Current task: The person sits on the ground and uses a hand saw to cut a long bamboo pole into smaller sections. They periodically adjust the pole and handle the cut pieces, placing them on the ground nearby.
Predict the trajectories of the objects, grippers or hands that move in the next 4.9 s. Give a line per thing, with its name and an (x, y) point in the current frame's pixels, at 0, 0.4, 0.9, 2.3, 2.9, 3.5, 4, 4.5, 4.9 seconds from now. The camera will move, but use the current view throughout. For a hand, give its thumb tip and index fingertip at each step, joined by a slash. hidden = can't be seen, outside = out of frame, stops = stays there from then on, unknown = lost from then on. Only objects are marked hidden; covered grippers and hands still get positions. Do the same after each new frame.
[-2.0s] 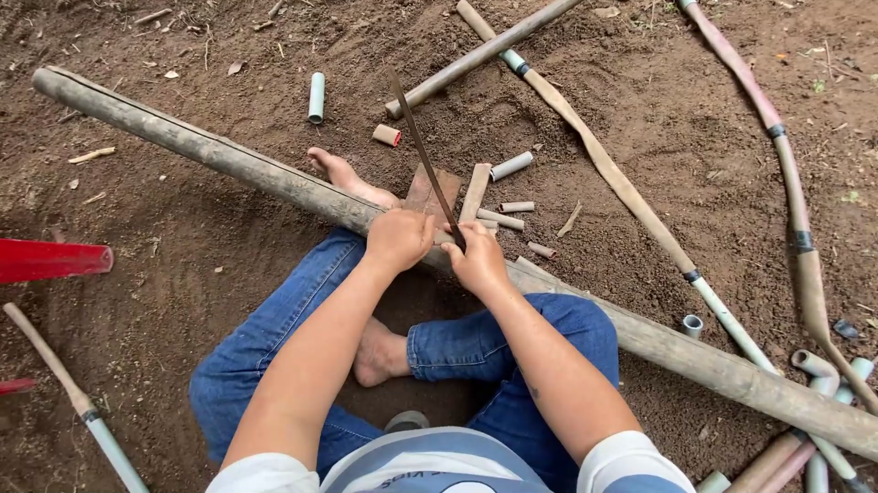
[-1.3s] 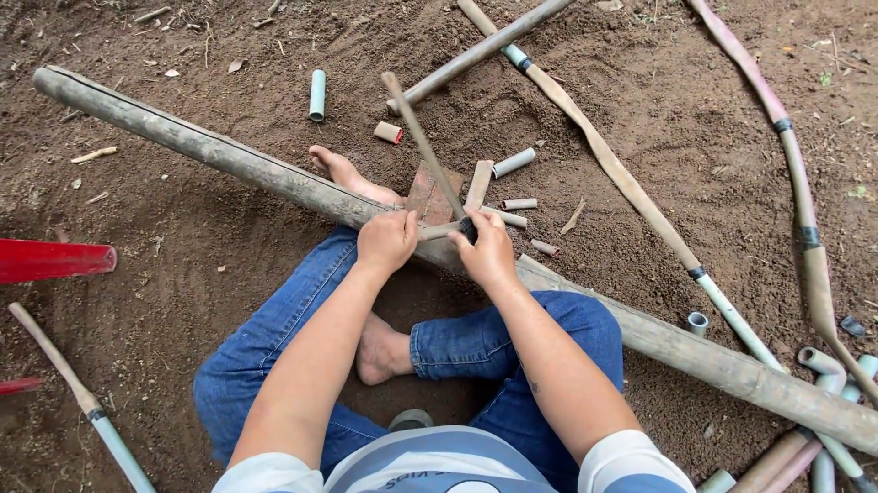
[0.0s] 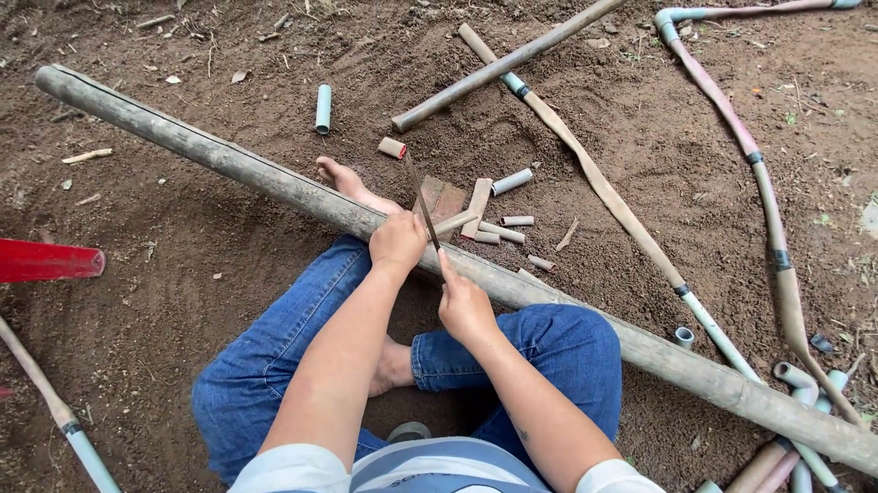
thin hand saw blade: (424, 210) (423, 219) (427, 227) (425, 227) (425, 230) (427, 233) (424, 220) (423, 221) (430, 233)
right hand: (451, 288)/(444, 252) (450, 288)/(441, 252) (454, 307)/(445, 267) (452, 315)/(444, 268) (448, 305)/(440, 258) (451, 308)/(446, 266) (451, 297)/(445, 254) (450, 296)/(443, 252) (451, 310)/(449, 269)

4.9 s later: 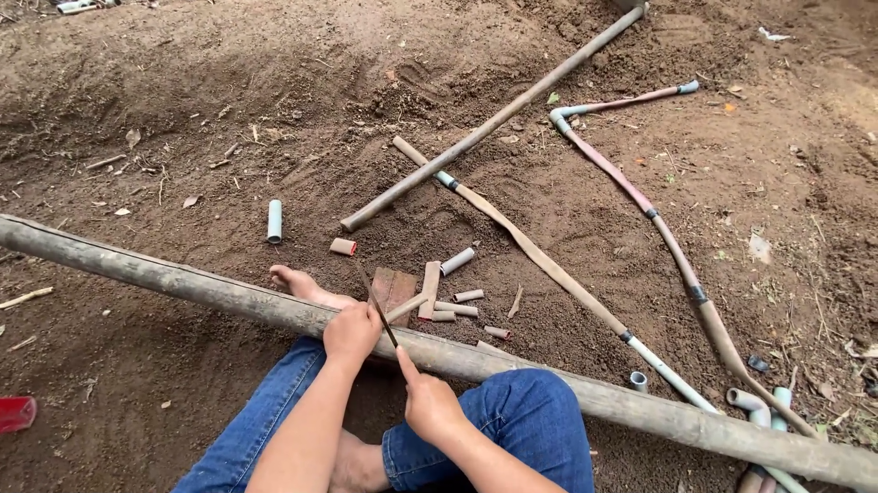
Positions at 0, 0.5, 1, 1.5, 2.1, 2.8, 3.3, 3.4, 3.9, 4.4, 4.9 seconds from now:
thin hand saw blade: (383, 316) (379, 312) (382, 322) (385, 292) (389, 312) (384, 329) (385, 316) (380, 314) (385, 324) (385, 320) (380, 317)
left hand: (370, 309)/(365, 318) (369, 310)/(365, 319) (369, 315)/(369, 323) (385, 305)/(383, 314) (380, 307)/(379, 314) (365, 317)/(365, 325) (371, 314)/(365, 323) (370, 316)/(365, 325) (374, 320)/(370, 329) (378, 322)/(376, 329) (374, 321)/(369, 331)
right hand: (413, 391)/(405, 349) (409, 380)/(401, 338) (408, 388)/(400, 348) (420, 359)/(411, 319) (416, 372)/(405, 331) (419, 399)/(406, 359) (423, 394)/(407, 350) (416, 383)/(401, 340) (417, 386)/(404, 348) (418, 383)/(404, 345) (419, 382)/(399, 341)

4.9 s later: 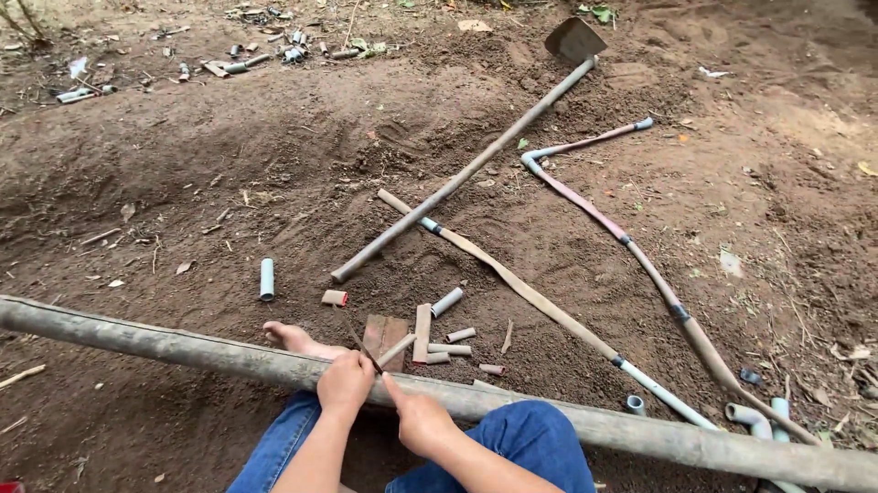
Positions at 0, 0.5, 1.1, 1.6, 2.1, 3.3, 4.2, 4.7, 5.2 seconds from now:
thin hand saw blade: (368, 353) (371, 357) (377, 364) (380, 367) (380, 359) (380, 356) (384, 364) stops
right hand: (408, 417)/(387, 376) (414, 432)/(400, 392) (418, 444)/(405, 400) (425, 447)/(410, 404) (422, 439)/(408, 396) (419, 419)/(405, 381) (426, 440)/(412, 393) stops

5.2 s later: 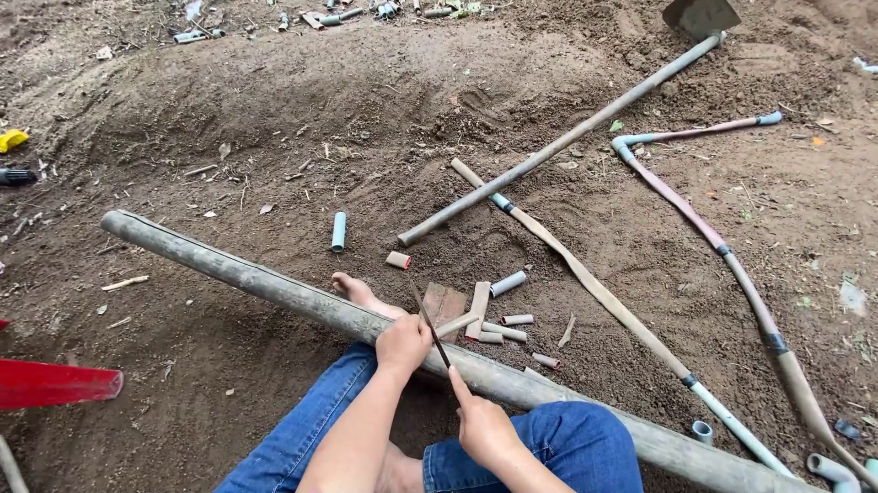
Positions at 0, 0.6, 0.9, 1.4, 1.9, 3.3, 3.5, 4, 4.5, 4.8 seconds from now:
right hand: (465, 415)/(457, 368) (460, 406)/(453, 363) (458, 401)/(449, 356) (456, 400)/(448, 356) (459, 411)/(452, 363) (458, 400)/(450, 357) (455, 395)/(443, 351) (461, 404)/(453, 359) (461, 408)/(454, 364) (463, 419)/(456, 370)

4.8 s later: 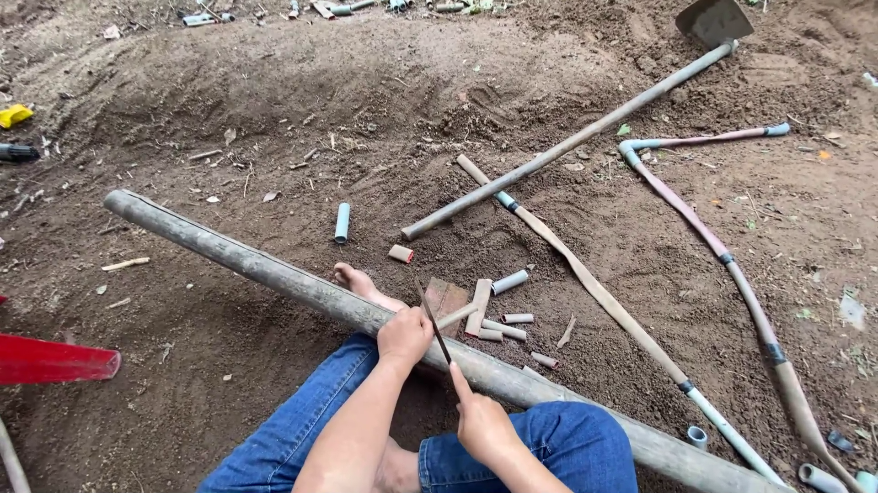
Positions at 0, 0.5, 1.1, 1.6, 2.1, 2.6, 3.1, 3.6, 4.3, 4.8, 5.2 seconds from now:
right hand: (465, 411)/(460, 363) (468, 414)/(462, 367) (467, 409)/(462, 362) (466, 410)/(462, 362) (470, 410)/(470, 362) (463, 407)/(467, 363) (466, 409)/(468, 366) (470, 410)/(470, 367) (463, 392)/(460, 348) (469, 405)/(468, 358) (471, 402)/(470, 360)

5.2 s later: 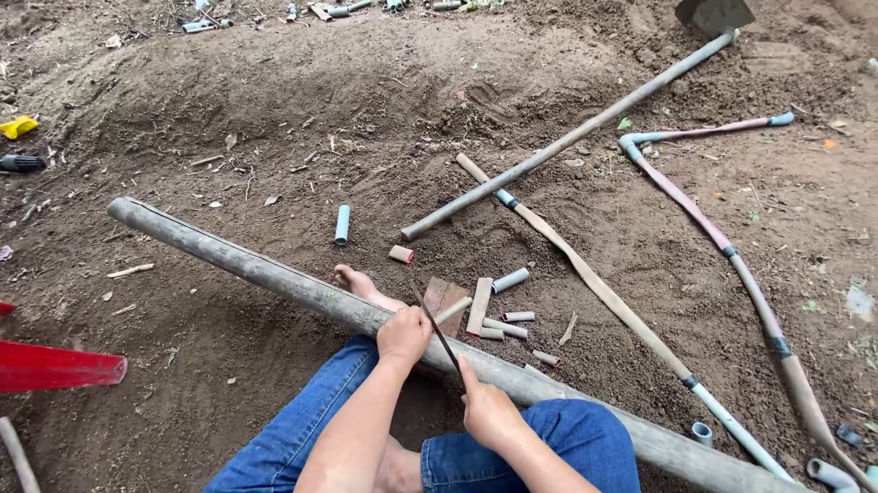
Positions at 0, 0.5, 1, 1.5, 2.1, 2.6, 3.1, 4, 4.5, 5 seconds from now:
right hand: (469, 400)/(468, 358) (470, 408)/(469, 364) (467, 406)/(467, 365) (471, 416)/(471, 371) (473, 415)/(472, 371) (471, 420)/(470, 373) (468, 413)/(469, 369) (462, 380)/(454, 340) (467, 394)/(462, 354) (470, 401)/(467, 358)

